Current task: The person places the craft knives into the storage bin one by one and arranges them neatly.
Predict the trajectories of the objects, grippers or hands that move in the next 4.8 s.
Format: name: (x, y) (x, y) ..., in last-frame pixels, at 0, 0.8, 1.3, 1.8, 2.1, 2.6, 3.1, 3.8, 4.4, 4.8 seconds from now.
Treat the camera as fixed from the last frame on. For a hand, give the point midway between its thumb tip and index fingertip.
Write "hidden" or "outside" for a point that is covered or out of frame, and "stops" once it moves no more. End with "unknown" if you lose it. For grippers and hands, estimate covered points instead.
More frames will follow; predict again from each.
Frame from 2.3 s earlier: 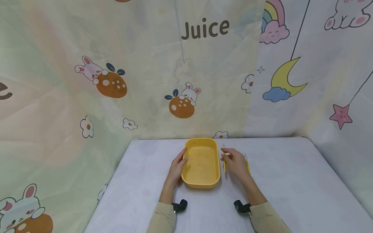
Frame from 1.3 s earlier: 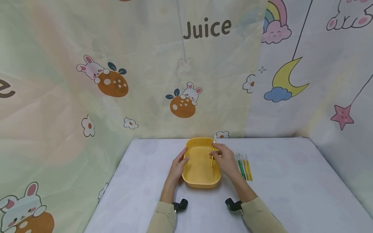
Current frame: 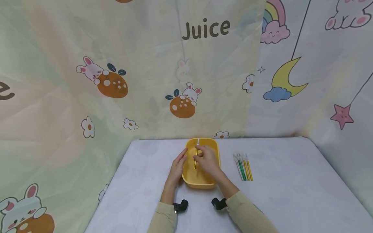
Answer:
yellow craft knife: (196, 155) (195, 160) (194, 166) (193, 168) (192, 169) stops
right hand: (195, 153) (194, 157) (192, 162) (191, 166) (190, 168) (190, 169) (190, 169) (195, 159) (205, 153) (211, 151)

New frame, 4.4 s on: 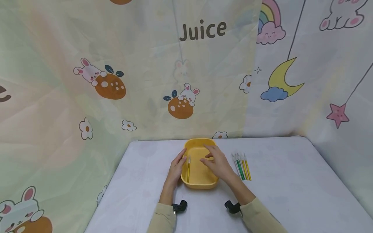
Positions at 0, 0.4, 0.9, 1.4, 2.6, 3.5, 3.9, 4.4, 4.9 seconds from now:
silver craft knife: (236, 167) (236, 167) hidden hidden hidden (233, 167) (229, 168) stops
right hand: (203, 153) (209, 152) (218, 148) (223, 147) (232, 155) (231, 165) (227, 169) stops

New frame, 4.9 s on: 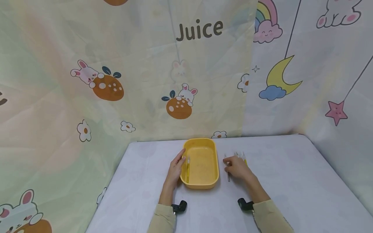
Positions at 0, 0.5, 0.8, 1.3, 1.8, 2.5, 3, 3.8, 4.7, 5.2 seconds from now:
silver craft knife: (227, 168) (226, 162) (225, 158) (223, 155) (219, 154) (211, 155) (204, 155) (196, 155) (191, 157) (192, 159)
right hand: (225, 166) (226, 157) (226, 154) (225, 152) (220, 150) (210, 152) (204, 154) (196, 154) (191, 156) (191, 157)

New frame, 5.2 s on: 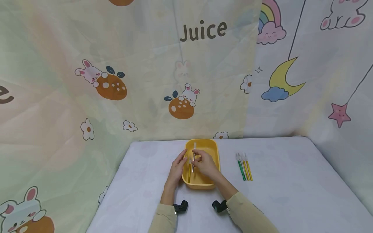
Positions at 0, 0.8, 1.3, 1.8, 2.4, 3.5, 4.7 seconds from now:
silver craft knife: (194, 159) (194, 165) (194, 167) (194, 169) stops
right hand: (193, 157) (192, 164) (192, 167) (191, 169) (191, 170) (192, 161) (211, 152)

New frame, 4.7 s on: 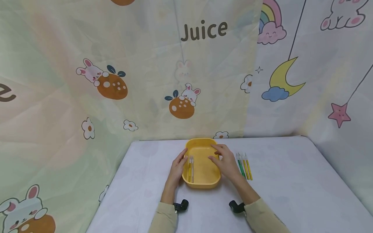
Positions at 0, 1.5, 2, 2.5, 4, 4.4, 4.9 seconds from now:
green craft knife: (241, 166) (241, 166) (241, 166) (241, 166) (239, 168) (233, 169) (232, 170)
right hand: (211, 152) (226, 148) (230, 149) (231, 151) (235, 161) (231, 168) (230, 170)

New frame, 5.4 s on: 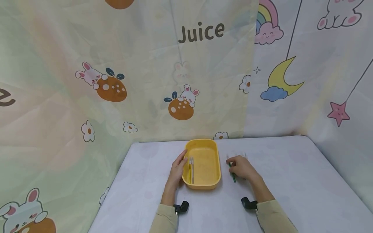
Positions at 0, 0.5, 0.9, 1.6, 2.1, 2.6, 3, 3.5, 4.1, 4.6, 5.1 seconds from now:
green craft knife: (231, 170) (228, 165) (226, 161) (225, 157) (225, 157) (224, 155) (218, 155) (212, 157) (205, 158) (202, 157) (198, 155)
right hand: (229, 168) (226, 161) (226, 158) (225, 153) (225, 153) (223, 152) (218, 152) (211, 154) (204, 155) (201, 154) (197, 153)

